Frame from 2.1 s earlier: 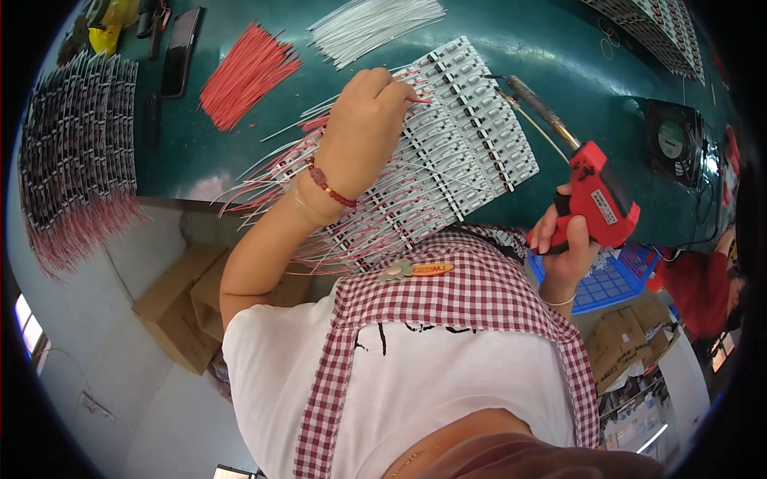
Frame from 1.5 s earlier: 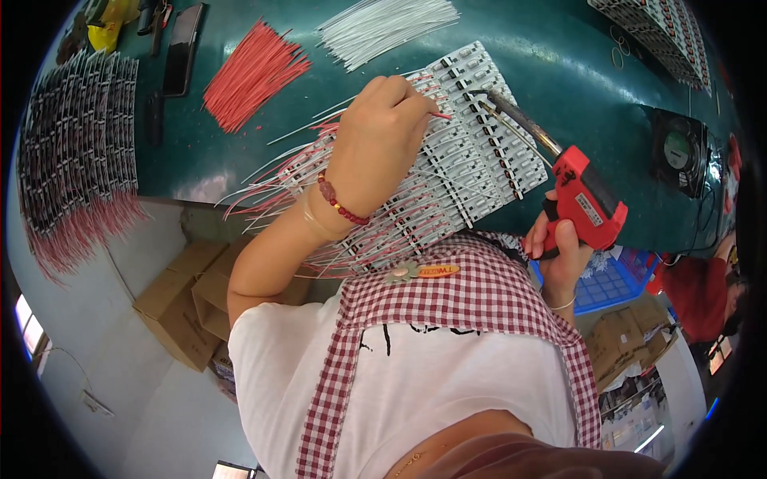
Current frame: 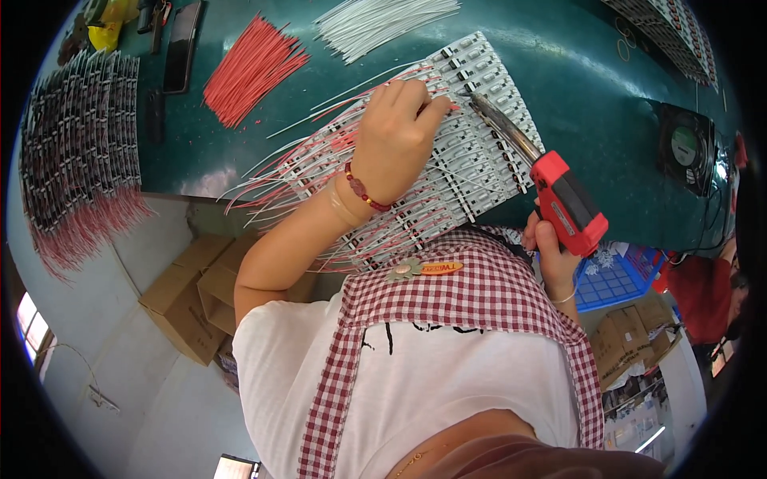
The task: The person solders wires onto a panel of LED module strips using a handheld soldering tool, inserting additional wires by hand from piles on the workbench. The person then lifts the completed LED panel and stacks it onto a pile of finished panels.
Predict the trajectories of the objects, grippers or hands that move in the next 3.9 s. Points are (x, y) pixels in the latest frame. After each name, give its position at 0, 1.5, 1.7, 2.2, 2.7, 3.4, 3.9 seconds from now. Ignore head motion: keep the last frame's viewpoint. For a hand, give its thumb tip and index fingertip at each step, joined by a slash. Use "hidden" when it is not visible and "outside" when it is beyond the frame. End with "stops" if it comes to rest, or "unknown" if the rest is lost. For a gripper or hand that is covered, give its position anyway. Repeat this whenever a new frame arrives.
red soldering gun: (558, 189) (563, 194) (557, 192) (570, 196) (567, 200) (565, 205) (569, 206)
left hand: (432, 119)/(442, 105) (433, 117)/(442, 107) (433, 117)/(442, 107) (437, 113)/(444, 108) (438, 129)/(454, 114) stops
right hand: (534, 222)/(536, 192) (535, 224)/(537, 197) (534, 224)/(535, 197) (542, 226)/(545, 191) (546, 232)/(545, 197) (536, 235)/(539, 205) (537, 236)/(544, 202)

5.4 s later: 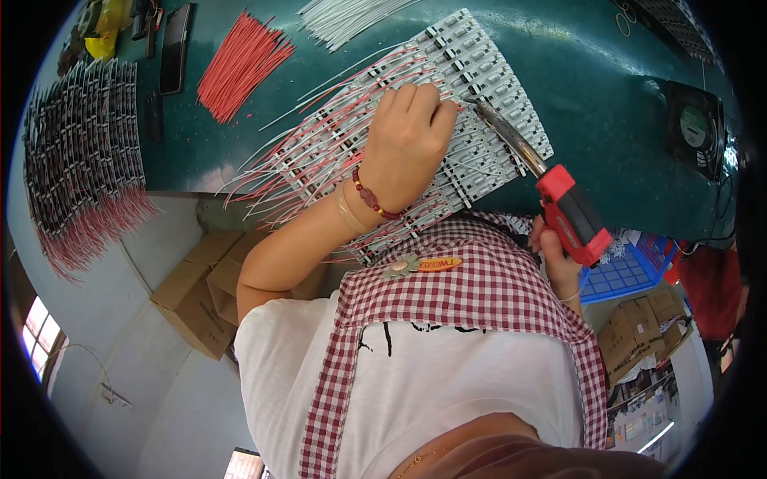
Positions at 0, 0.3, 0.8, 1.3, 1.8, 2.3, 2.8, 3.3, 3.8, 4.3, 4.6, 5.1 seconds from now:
red soldering gun: (563, 200) (563, 200) (565, 201) (569, 204) (571, 210) (558, 210) (570, 217) (563, 220) (560, 218) (566, 218) (585, 218) (567, 222)
small bunch of red wires: (459, 108) (459, 109) (460, 110) (459, 108) (465, 119) (466, 119) (470, 125) (472, 129) (472, 128) (462, 126) (281, 144) (467, 131)
left hand: (442, 119)/(449, 110) (441, 119)/(449, 110) (442, 119)/(451, 111) (442, 119)/(449, 112) (445, 133)/(457, 119) (447, 131)/(461, 118) (446, 139)/(463, 123) (454, 146)/(462, 133) (459, 134)/(463, 132) (451, 136)/(452, 134) (272, 160)/(272, 157) (452, 138)/(456, 137)
right hand: (531, 234)/(532, 219) (530, 233)/(535, 215) (536, 231)/(540, 214) (534, 229)/(537, 217) (543, 238)/(540, 225) (528, 240)/(531, 224) (538, 247)/(542, 226) (537, 246)/(539, 228) (529, 244)/(533, 231) (538, 248)/(541, 226) (553, 245)/(548, 220) (540, 251)/(536, 236)

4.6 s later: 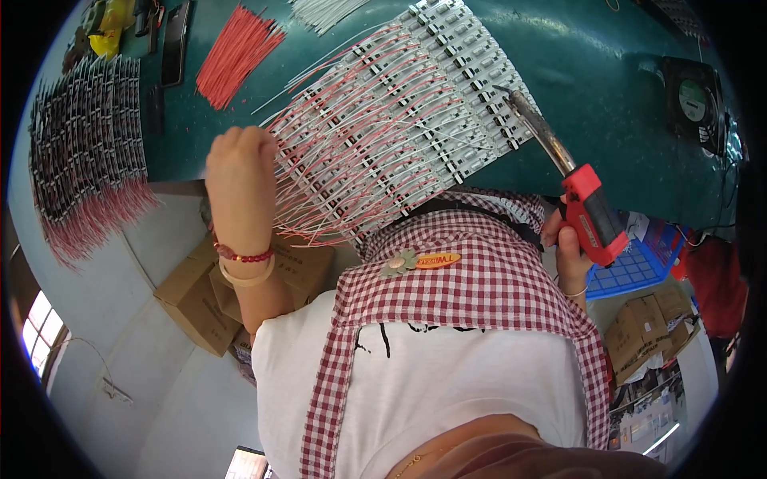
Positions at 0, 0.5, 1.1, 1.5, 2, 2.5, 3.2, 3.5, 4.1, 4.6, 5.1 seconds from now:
red soldering gun: (587, 200) (569, 206) (565, 207) (570, 212) (562, 216) (560, 217) (560, 215) (589, 214) (594, 134) (596, 136) (593, 152)
small bunch of red wires: (273, 129) (458, 111) (460, 107) (462, 107) hidden hidden hidden hidden hidden hidden hidden
small bunch of red wires: hidden hidden hidden hidden hidden hidden hidden hidden hidden (244, 31) (459, 120)
left hand: (265, 145)/(264, 142) (445, 119)/(448, 117) (451, 115)/(452, 112) (451, 114)/(449, 112) (456, 117)/(455, 113) (457, 118)/(457, 112) (457, 116)/(457, 110) (455, 117)/(452, 104) (256, 49)/(244, 45) (241, 34)/(240, 29) (444, 126)/(451, 120)
right hand: (555, 229)/(549, 204) (542, 236)/(537, 222) (532, 234)/(536, 216) (539, 239)/(541, 219) (533, 244)/(537, 223) (533, 244)/(536, 226) (532, 240)/(538, 224) (560, 243)/(551, 206) (583, 150)/(561, 118) (578, 152)/(559, 120) (579, 175)/(559, 146)

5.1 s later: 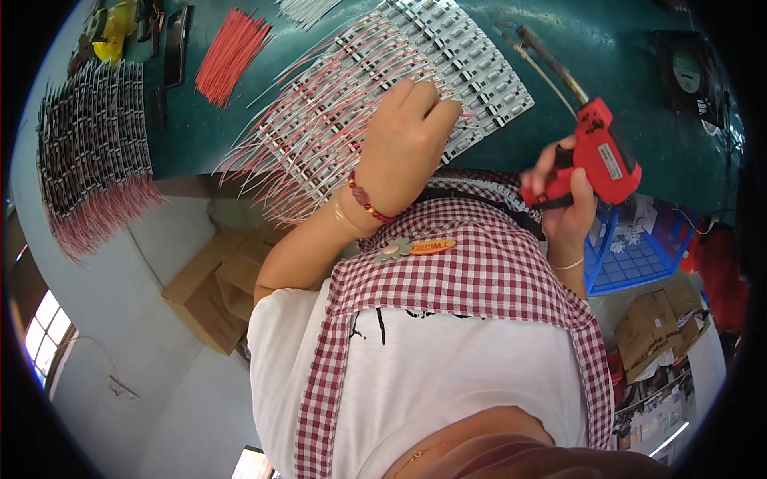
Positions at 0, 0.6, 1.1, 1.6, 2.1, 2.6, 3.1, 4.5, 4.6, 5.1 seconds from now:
red soldering gun: (600, 146) (565, 210) (571, 215) (573, 214) (561, 215) (570, 221) (566, 221) (570, 221) (570, 221) (561, 221)
right hand: (586, 170)/(565, 140) (534, 232)/(536, 219) (536, 235)/(541, 223) (539, 241)/(543, 220) (529, 229)/(537, 220) (541, 241)/(542, 230) (536, 239)/(540, 226) (537, 236)/(540, 227) (539, 237)/(541, 227) (533, 222)/(538, 220)

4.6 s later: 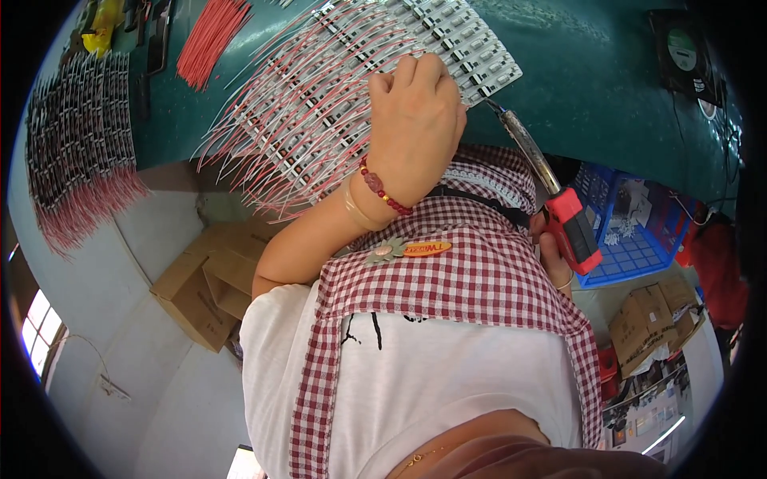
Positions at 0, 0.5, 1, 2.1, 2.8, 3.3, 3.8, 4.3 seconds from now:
red soldering gun: (568, 218) (558, 218) (566, 219) (615, 221) (724, 189) (712, 126) (709, 130) (704, 127)
LED module strip panel: (373, 78) (373, 78) (373, 78) (373, 78) (388, 82) (38, 141) hidden hidden
left hand: (452, 103)/(449, 100) (455, 104)/(450, 99) (458, 104)/(450, 95) (460, 102)/(459, 100) (358, 163)/(371, 123) unknown
right hand: (535, 233)/(536, 223) (528, 218)/(533, 216) (531, 225)/(536, 220) (588, 238)/(591, 202) (716, 175)/(711, 164) (718, 130)/(715, 118) (716, 115)/(704, 112) (715, 155)/(703, 155)

